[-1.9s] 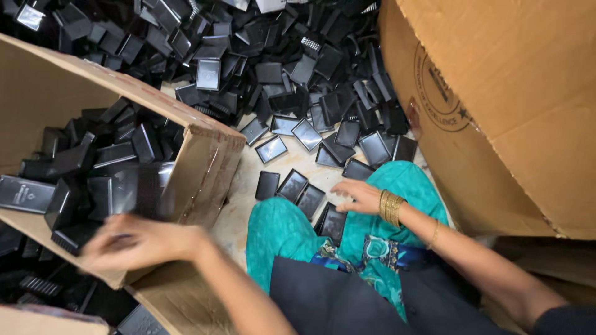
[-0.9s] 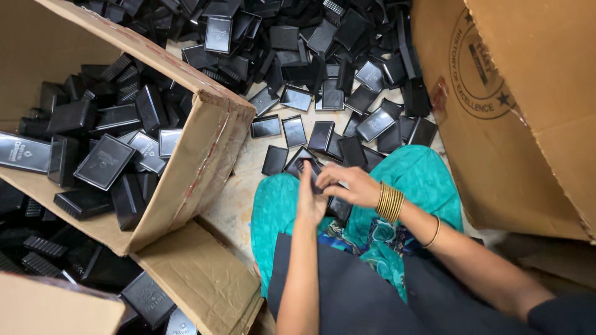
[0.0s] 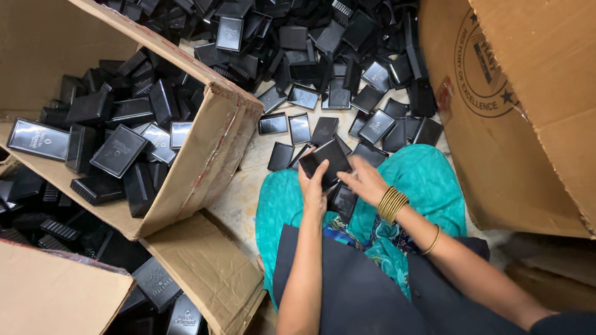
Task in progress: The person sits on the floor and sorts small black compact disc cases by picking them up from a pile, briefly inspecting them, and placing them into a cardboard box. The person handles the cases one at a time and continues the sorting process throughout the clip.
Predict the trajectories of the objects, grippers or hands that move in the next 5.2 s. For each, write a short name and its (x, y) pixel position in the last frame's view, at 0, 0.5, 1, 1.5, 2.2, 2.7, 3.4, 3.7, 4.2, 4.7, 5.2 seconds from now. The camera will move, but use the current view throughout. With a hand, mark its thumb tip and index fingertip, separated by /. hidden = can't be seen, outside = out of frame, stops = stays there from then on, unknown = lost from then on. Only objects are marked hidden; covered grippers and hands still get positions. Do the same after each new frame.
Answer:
black plastic case: (322, 163) (324, 167) (326, 164) (338, 192) (57, 149) stops
black plastic case: hidden hidden hidden hidden hidden (356, 190) (328, 171) (324, 168) (330, 165) (341, 182) (326, 183)
left hand: (326, 163)/(315, 149) (306, 158)/(319, 145) (311, 158)/(323, 145) (312, 161)/(318, 174) (222, 153)/(219, 126) (340, 171)/(345, 160) (309, 158)/(327, 148) (307, 157)/(315, 142) (314, 158)/(320, 142) (325, 157)/(323, 170) (325, 169)/(305, 172)
right hand: (339, 176)/(348, 162) (332, 180)/(336, 150) (329, 183)/(336, 152) (336, 200)/(339, 185) (348, 194)/(348, 183) (353, 169)/(349, 165) (385, 132)/(375, 121) (363, 148)/(373, 120) (333, 181)/(338, 146) (345, 190)/(345, 174) (354, 169)/(355, 151)

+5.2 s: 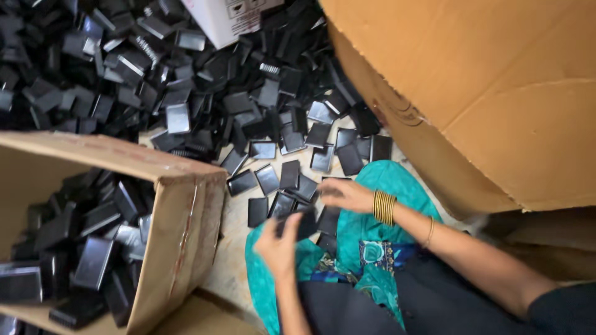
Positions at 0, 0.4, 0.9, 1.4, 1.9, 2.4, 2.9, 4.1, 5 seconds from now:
black plastic case: (298, 225) (109, 246) hidden hidden hidden hidden hidden hidden hidden
black plastic case: hidden hidden hidden hidden (309, 208) (292, 209) (304, 205) (303, 205) (162, 240)
left hand: (292, 213)/(276, 221) (106, 292)/(81, 299) (290, 218)/(294, 208) (289, 211)/(284, 207) (294, 204)/(319, 196) (274, 209)/(292, 197) (285, 204)/(289, 188) (282, 208)/(292, 189) (145, 267)/(167, 254)
right hand: (323, 201)/(320, 184) (338, 145)/(349, 128) (316, 205)/(310, 191) (346, 178)/(351, 147) (315, 180)/(310, 174) (323, 178)/(317, 174) (308, 215)/(311, 192) (306, 223)/(306, 186) (344, 200)/(335, 179)

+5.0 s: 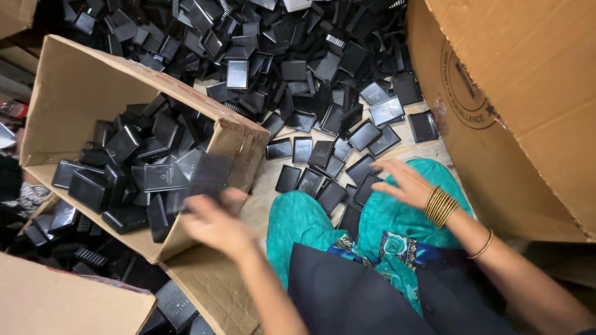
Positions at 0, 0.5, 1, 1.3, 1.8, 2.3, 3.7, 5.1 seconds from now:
left hand: (191, 195)/(209, 191) (304, 112)/(274, 98) (279, 79)/(263, 93) (300, 104)/(287, 117) (325, 112)/(315, 109) (304, 184)/(313, 181) (334, 189)/(339, 187) (304, 189)/(314, 185)
right hand: (378, 189)/(374, 166) (395, 173)/(397, 172) (391, 178)/(394, 177) (391, 179)/(394, 179) (389, 177)/(392, 178) (385, 163)/(381, 142) (386, 166)/(389, 153) (366, 209)/(367, 187)

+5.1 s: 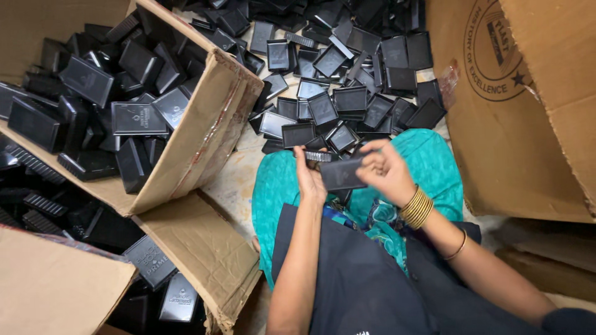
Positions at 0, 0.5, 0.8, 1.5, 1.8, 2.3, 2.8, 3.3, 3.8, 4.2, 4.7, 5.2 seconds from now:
black plastic case: (333, 169) (333, 161) (333, 156) (337, 159) (340, 157) (328, 183) (158, 69) (143, 108) (143, 108) (143, 108) (143, 108) hidden
black plastic case: hidden hidden hidden hidden hidden hidden hidden (315, 140) (323, 147) (333, 141) (335, 132) (331, 149)
left hand: (295, 148)/(305, 146) (306, 147)/(319, 134) (309, 148)/(318, 135) (316, 151)/(327, 136) (315, 152)/(330, 136) (281, 162)/(309, 173) (260, 171)/(283, 154) (314, 145)/(315, 133) (301, 138)/(317, 130) (322, 132)/(320, 124) (322, 124)/(328, 118) (315, 139)/(325, 128)
right hand: (360, 173)/(364, 152) (335, 186)/(345, 153) (341, 169)/(348, 142) (339, 172)/(345, 142) (340, 173)/(339, 145) (339, 196)/(338, 180) (285, 124)/(288, 114) (329, 142)/(326, 140) (362, 138)/(362, 127) (341, 162)/(343, 141) (337, 141)/(339, 113) (328, 172)/(332, 132)

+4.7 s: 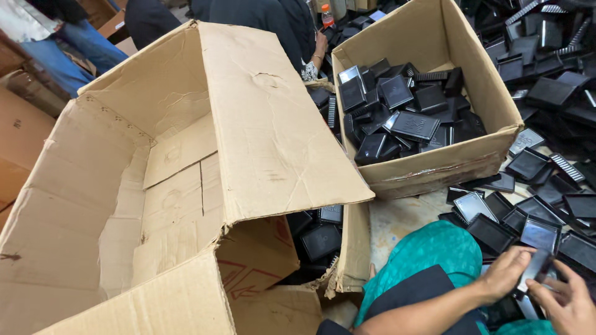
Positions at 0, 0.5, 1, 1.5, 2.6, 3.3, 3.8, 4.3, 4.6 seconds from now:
black plastic case: (533, 270) (516, 278) (492, 277) (477, 284) (413, 129) stops
black plastic case: hidden hidden hidden hidden (489, 237) (493, 241) (510, 264) (521, 270) (519, 262)
left hand: (528, 251)/(537, 252) (510, 255)/(527, 257) (518, 273)/(521, 281) (486, 266)/(468, 267) (476, 237)/(476, 234) (485, 239)/(478, 215) (507, 259)/(533, 268) (524, 263)/(528, 263) (513, 251)/(517, 237)
right hand: (527, 279)/(554, 259) (495, 292)/(534, 266) (493, 300)/(506, 273) (489, 306)/(496, 289) (519, 249)/(521, 243) (503, 285)/(507, 276) (557, 298)/(547, 283) (522, 309)/(576, 279) (553, 297)/(595, 279)

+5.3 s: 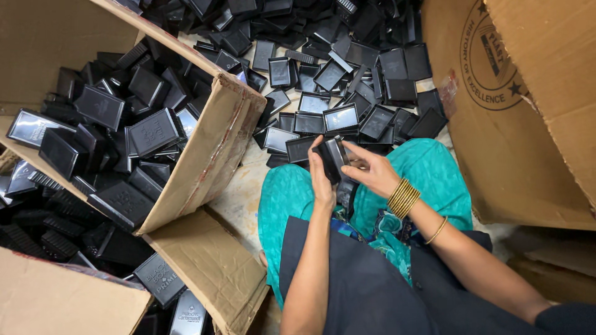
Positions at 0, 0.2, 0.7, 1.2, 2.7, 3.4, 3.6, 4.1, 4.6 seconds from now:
black plastic case: (333, 159) (335, 162) (333, 158) (337, 181) hidden hidden hidden hidden hidden
black plastic case: hidden hidden hidden hidden (327, 173) (341, 165) (340, 153) (339, 160) (339, 167)
left hand: (312, 154)/(322, 138) (316, 153)/(325, 137) (315, 154)/(323, 137) (304, 161)/(319, 175) (292, 156)/(306, 151) (344, 161)/(323, 138) (330, 157)/(321, 138) (320, 154)/(328, 138) (320, 154)/(330, 139)
right hand: (344, 172)/(343, 142) (340, 176)/(343, 142) (334, 178)/(337, 142) (345, 196)/(342, 175) (343, 173)/(341, 163) (343, 183)/(349, 155) (350, 176)/(350, 150) (348, 184)/(354, 152) (343, 189)/(348, 156)

